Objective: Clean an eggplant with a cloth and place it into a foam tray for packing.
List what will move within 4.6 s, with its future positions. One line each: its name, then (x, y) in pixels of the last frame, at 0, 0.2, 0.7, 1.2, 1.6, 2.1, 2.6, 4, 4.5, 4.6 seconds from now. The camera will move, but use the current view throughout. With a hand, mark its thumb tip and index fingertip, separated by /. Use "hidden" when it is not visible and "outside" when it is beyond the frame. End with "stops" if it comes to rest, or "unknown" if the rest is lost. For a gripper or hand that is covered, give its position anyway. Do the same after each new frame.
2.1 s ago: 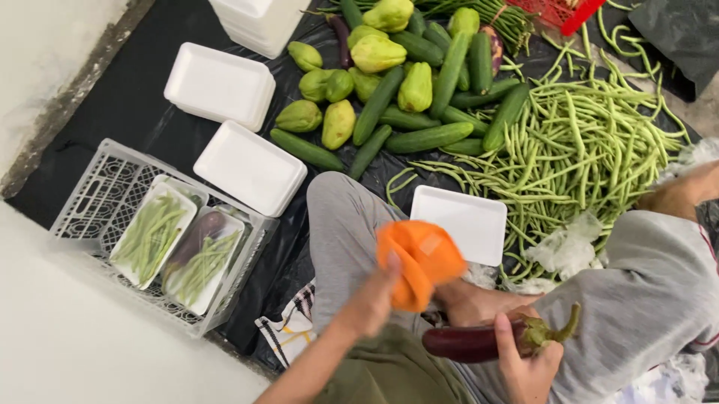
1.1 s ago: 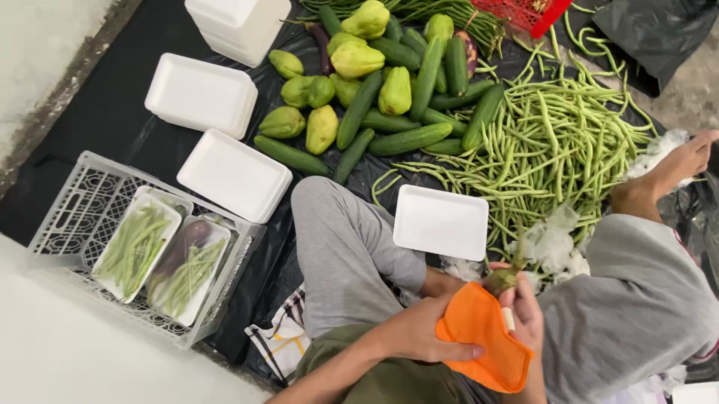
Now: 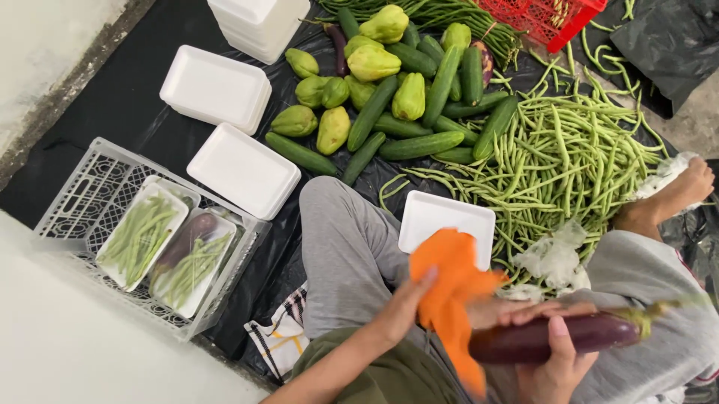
long purple eggplant: (558, 337) (524, 331) (491, 307) (490, 326) (541, 313) (512, 308) (493, 303) (547, 321) (535, 329) (539, 318)
orange cloth: (452, 294) (394, 231) (456, 288) (448, 363) (446, 350) (406, 234) (465, 297) (489, 326) (463, 302) (443, 278)
left hand: (425, 273)/(447, 281) (388, 255)/(409, 247) (460, 318)/(459, 289) (477, 381)/(488, 316) (464, 308)/(474, 309) (396, 239)/(385, 240) (460, 346)/(469, 325) (457, 371)/(469, 346) (447, 333)/(459, 320) (440, 309)/(445, 304)
right hand: (552, 323)/(552, 325) (527, 313)/(527, 305) (475, 308)/(493, 288) (476, 303)/(487, 303) (579, 288)/(577, 294) (535, 304)/(545, 282) (477, 302)/(497, 271) (605, 296)/(593, 299) (635, 316)/(591, 327) (649, 324)/(593, 324)

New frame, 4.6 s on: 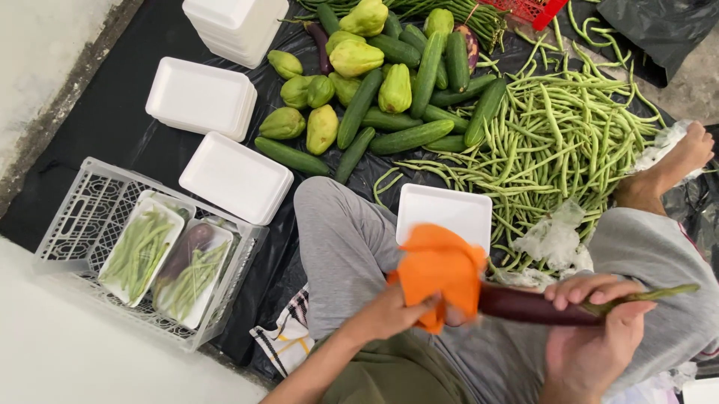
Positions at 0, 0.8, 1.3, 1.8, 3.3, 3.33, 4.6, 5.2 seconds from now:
long purple eggplant: (537, 306) (487, 280) (477, 290) hidden (457, 294) (459, 298) (424, 290) (431, 288)
orange cloth: (440, 272) (436, 279) (450, 292) (447, 311) (423, 311) (422, 308) (403, 258) (421, 290)
left hand: (439, 304)/(444, 298) (424, 313)/(447, 304) (440, 322)/(451, 295) (480, 338)/(513, 300) (438, 321)/(450, 298) (440, 323)/(452, 298) (433, 298)/(436, 271) (432, 310)/(438, 278)
right hand: (648, 307)/(592, 310) (513, 272)/(498, 267) (503, 306)/(497, 276) (477, 331)/(473, 315) (469, 296)/(465, 266) (472, 293)/(465, 266) (413, 333)/(443, 284) (468, 342)/(434, 331)

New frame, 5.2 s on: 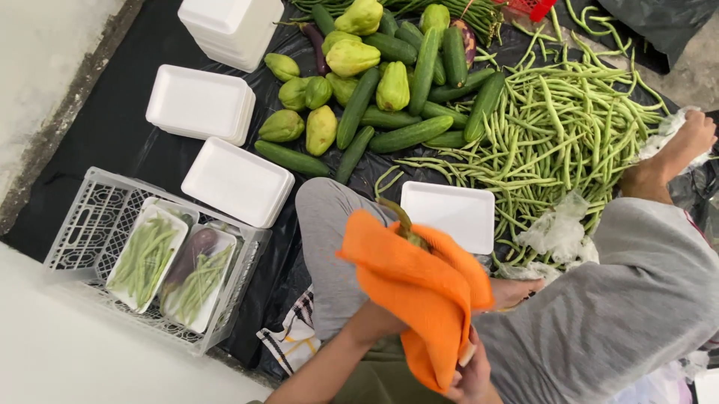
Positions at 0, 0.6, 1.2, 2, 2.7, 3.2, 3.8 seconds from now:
long purple eggplant: (433, 286) (425, 248) (494, 342) (506, 321) (581, 304) (498, 287) (515, 263)
orange cloth: (421, 290) (403, 276) (444, 339) (461, 325) (463, 292) (439, 296) (378, 315)
left hand: (433, 309)/(437, 276) (432, 301)/(434, 277) (448, 372)/(473, 335) (499, 383)/(523, 296) (478, 353)/(482, 309) (482, 356)/(494, 311) (406, 323)/(381, 286)
right hand: (474, 338)/(439, 328) (438, 319)/(445, 278) (517, 348)/(495, 309) (523, 298)/(531, 297) (676, 319)/(650, 312) (509, 287)/(529, 280) (514, 279)/(544, 259)

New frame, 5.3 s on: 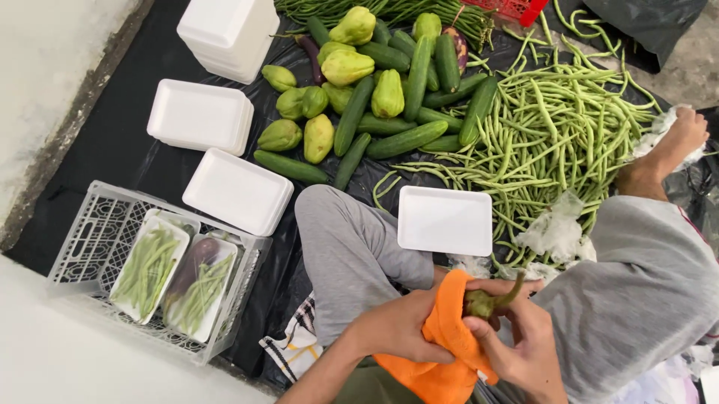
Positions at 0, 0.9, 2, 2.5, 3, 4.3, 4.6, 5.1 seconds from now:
long purple eggplant: (466, 312) (599, 315) (472, 310) (537, 295) (506, 293) (574, 249) (503, 242) (413, 229)
orange cloth: (443, 342) (510, 321) (448, 300) (443, 311) (475, 282) (444, 287) (448, 274) (386, 228)
left hand: (454, 364)/(476, 298) (459, 346)/(469, 308) (466, 359)/(470, 296) (437, 289)/(430, 300) (450, 302)/(467, 271) (433, 300)/(446, 300) (403, 265)/(450, 258) (362, 241)/(408, 223)
right hand: (468, 322)/(475, 289) (654, 283)/(652, 280) (498, 312)/(488, 278) (561, 273)/(588, 262) (509, 284)/(526, 273) (659, 256)/(677, 252) (590, 269)/(592, 263) (447, 306)/(446, 268)

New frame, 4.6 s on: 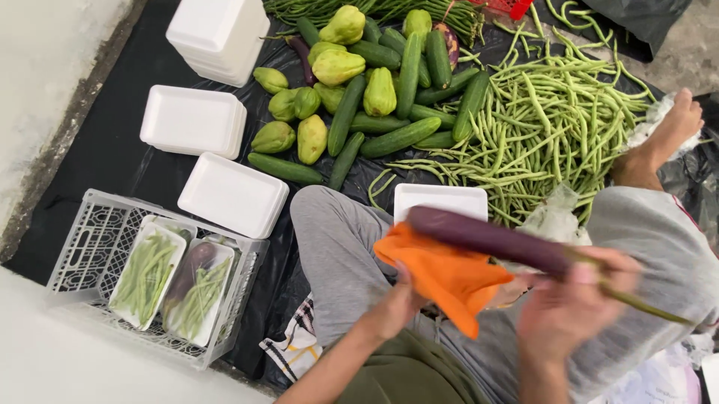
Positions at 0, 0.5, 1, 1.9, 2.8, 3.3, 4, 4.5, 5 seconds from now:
long purple eggplant: (497, 241) (407, 230) (461, 241) (414, 286) (424, 253) (418, 297) (432, 303) (444, 308) (442, 358)
orange cloth: (444, 275) (380, 230) (404, 247) (380, 250) (409, 278) (409, 317) (414, 257) (445, 300) (417, 339)
left hand: (398, 267)/(445, 258) (357, 244)/(402, 225) (414, 266)/(422, 229) (394, 239)/(404, 236) (447, 283)/(454, 259) (416, 327)/(436, 308) (426, 244)/(345, 194) (445, 310)/(435, 246) (427, 308)/(457, 306)
right hand: (582, 266)/(585, 261) (443, 307)/(441, 269) (421, 327)/(427, 272) (421, 328)/(427, 287) (426, 330)/(439, 285) outside/(446, 383) (433, 323)/(444, 285) (432, 342)/(431, 314) unknown

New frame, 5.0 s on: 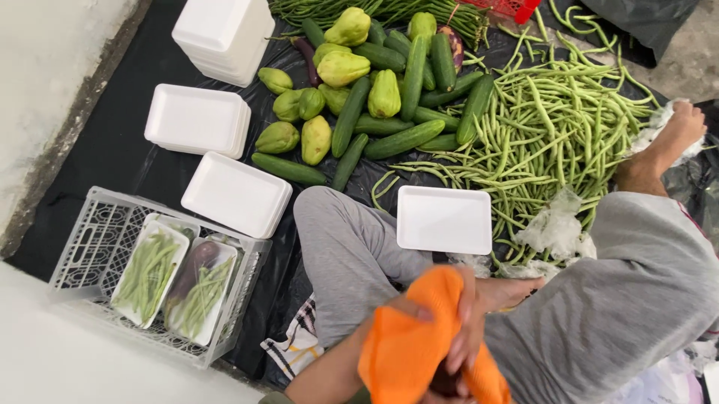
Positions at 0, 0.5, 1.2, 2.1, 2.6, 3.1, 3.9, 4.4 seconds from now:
long purple eggplant: (447, 359) (425, 280) (480, 234) (414, 227) (424, 261) (437, 303) (439, 281) (430, 245)
orange cloth: (421, 339) (414, 254) (428, 281) (448, 268) (435, 306) (467, 355) (588, 285) (556, 281)
left hand: (432, 308)/(463, 307) (419, 222)/(441, 231) (448, 256)/(455, 227) (441, 257)/(427, 223) (448, 260)/(443, 231) (458, 341)/(452, 274) (416, 271)/(413, 268) (397, 244)/(430, 256)

